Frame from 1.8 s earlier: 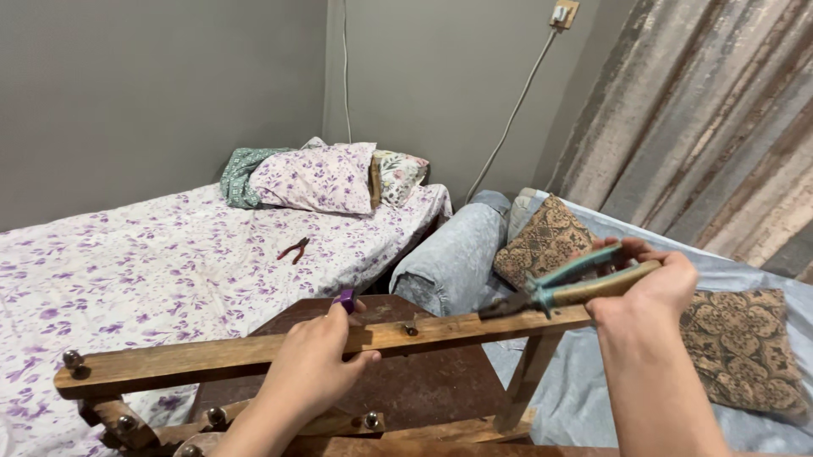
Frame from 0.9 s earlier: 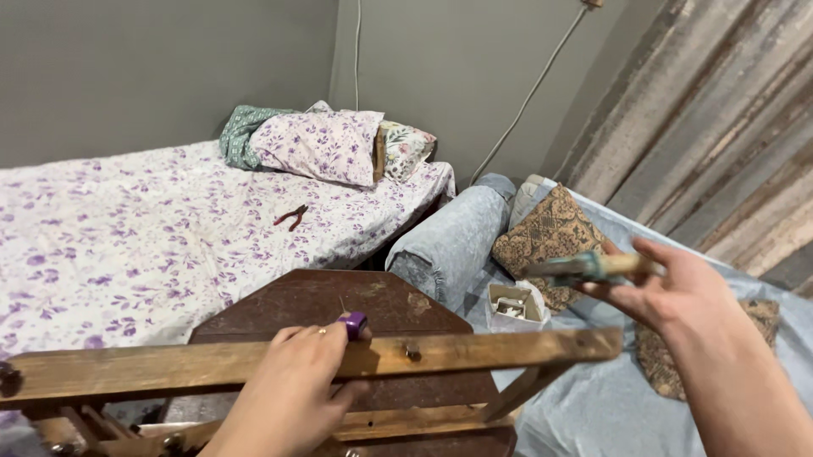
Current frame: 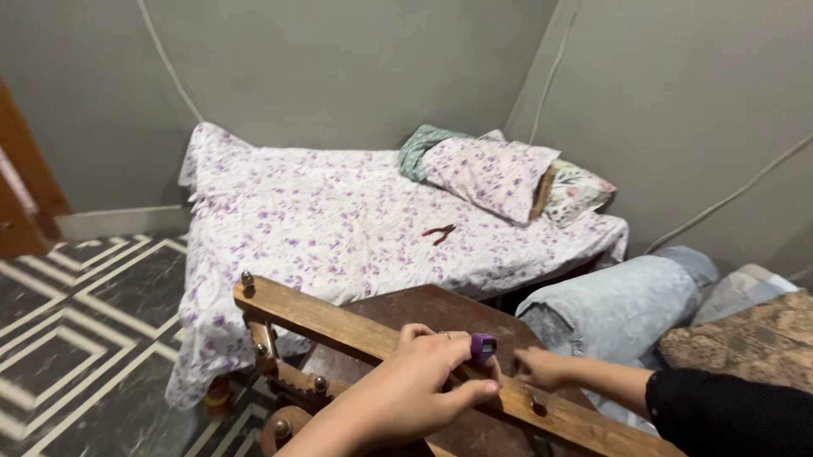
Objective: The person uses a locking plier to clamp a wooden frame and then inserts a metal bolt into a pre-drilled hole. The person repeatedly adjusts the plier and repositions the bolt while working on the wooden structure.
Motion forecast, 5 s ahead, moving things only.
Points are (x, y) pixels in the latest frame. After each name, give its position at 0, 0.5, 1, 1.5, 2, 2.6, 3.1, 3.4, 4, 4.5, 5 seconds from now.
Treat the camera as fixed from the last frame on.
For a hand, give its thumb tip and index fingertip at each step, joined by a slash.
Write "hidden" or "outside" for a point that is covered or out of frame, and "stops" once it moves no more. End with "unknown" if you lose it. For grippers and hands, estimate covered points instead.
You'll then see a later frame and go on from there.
teal and cream handled pliers: (589, 388) (534, 420) outside stops
small metal nut: hidden hidden hidden hidden hidden hidden (501, 406) (512, 394) stops
left hand: (486, 390)/(482, 387) (468, 378)/(482, 371) (469, 431)/(469, 375) (455, 432)/(468, 380) (480, 400)/(510, 379) (481, 384)/(522, 354) (470, 383)/(521, 358) (467, 383)/(511, 359) (480, 318)/(474, 330) (480, 349)/(463, 339) (481, 345)/(461, 339)
right hand: (519, 383)/(513, 366) (468, 395)/(470, 381) (491, 319)/(499, 319) outside outside (528, 425)/(522, 411) (509, 410)/(508, 402) (516, 407)/(512, 397) (516, 401)/(514, 395) (513, 402)/(505, 394) (515, 399)/(513, 393)

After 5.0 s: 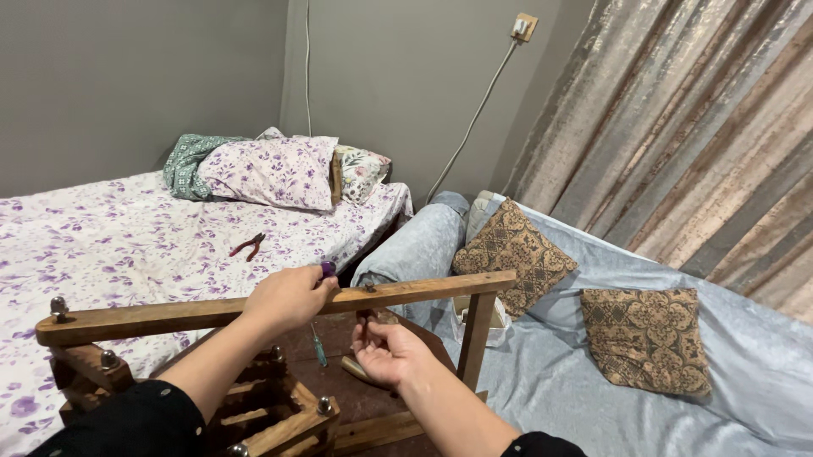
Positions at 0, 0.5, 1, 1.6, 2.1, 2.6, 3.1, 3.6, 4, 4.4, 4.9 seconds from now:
left hand: (335, 281)/(317, 288) (334, 281)/(319, 289) (336, 281)/(319, 287) (337, 284)/(317, 294) (337, 284)/(316, 294) (336, 284)/(314, 295) (334, 284)/(313, 293) (336, 279)/(324, 277) (344, 306)/(359, 278) (342, 304)/(354, 277) (339, 328)/(353, 283)
right hand: (372, 321)/(369, 317) (369, 316)/(362, 324) (373, 320)/(356, 322) (380, 320)/(351, 327) (395, 311)/(359, 320) (404, 310)/(350, 328) (401, 313)/(351, 328) (388, 310)/(352, 318) (364, 309)/(343, 316) (369, 297)/(343, 306) (366, 297)/(345, 302)

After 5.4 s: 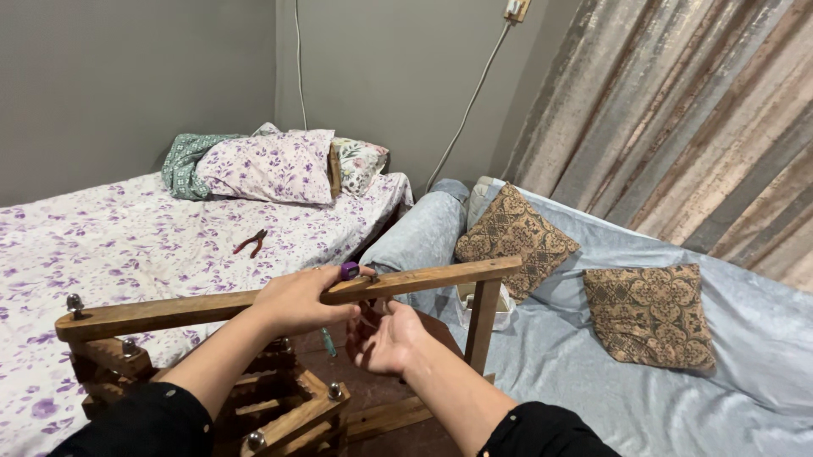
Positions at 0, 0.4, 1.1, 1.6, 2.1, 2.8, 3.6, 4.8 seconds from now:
left hand: (356, 315)/(361, 275) (357, 315)/(356, 278) (355, 321)/(354, 278) (349, 326)/(358, 276) (346, 329)/(349, 278) (345, 329)/(361, 275) (343, 326)/(355, 277) (352, 322)/(363, 272)
right hand: (381, 295)/(359, 299) (376, 293)/(361, 304) (382, 304)/(365, 306) (378, 300)/(358, 295) (379, 301)/(358, 304) (380, 292)/(354, 296) (379, 286)/(354, 285) (403, 291)/(351, 294)

